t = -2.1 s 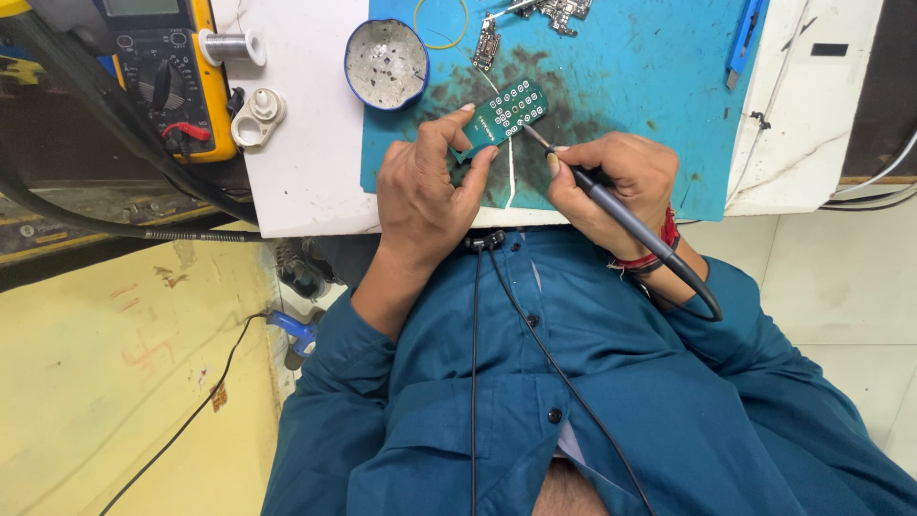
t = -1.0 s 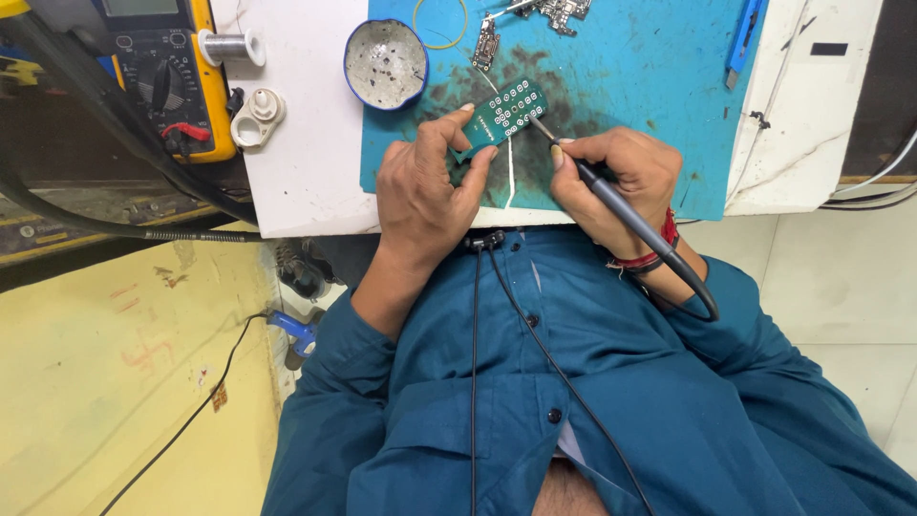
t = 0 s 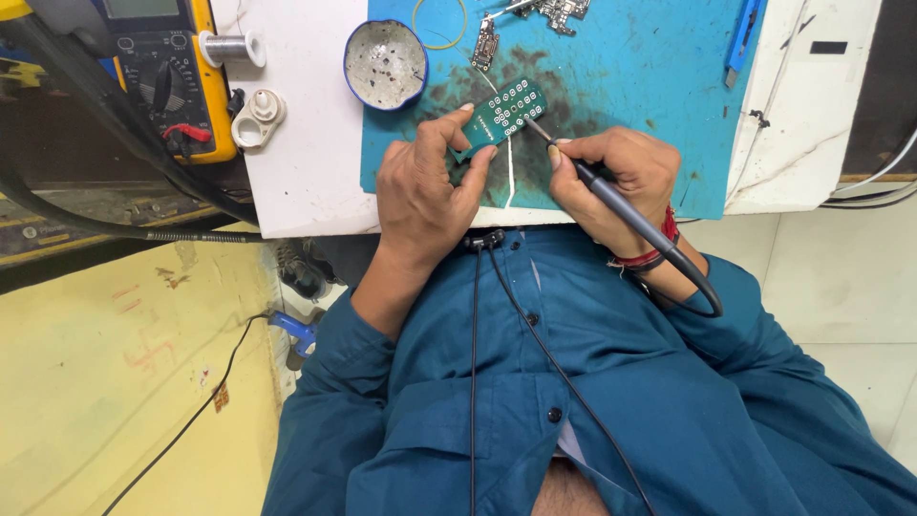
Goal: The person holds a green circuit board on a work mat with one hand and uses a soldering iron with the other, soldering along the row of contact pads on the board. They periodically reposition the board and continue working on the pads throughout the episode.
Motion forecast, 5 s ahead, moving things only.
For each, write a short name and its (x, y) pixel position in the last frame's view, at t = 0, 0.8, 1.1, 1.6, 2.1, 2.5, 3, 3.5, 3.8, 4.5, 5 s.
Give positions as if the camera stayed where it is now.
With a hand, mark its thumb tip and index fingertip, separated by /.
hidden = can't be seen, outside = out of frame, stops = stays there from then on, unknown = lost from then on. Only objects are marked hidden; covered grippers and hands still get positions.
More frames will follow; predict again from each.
grey soldering iron: (615, 201) (619, 203) (619, 202) (619, 201) (615, 198) (615, 198) (637, 173) (643, 192) stops
left hand: (490, 152)/(465, 120) (490, 153)/(464, 119) (491, 151)/(464, 123) (492, 151)/(461, 126) (490, 152)/(464, 120) (491, 152)/(466, 115) (498, 158)/(465, 112) (512, 140)/(488, 88) stops
right hand: (556, 154)/(565, 146) (562, 151)/(570, 147) (560, 154)/(569, 148) (560, 152)/(569, 146) (557, 150)/(566, 145) (557, 149)/(568, 141) (571, 138)/(590, 120) (572, 141)/(580, 140) (573, 142)/(581, 141) (570, 143)/(579, 146) (572, 137)/(579, 138)

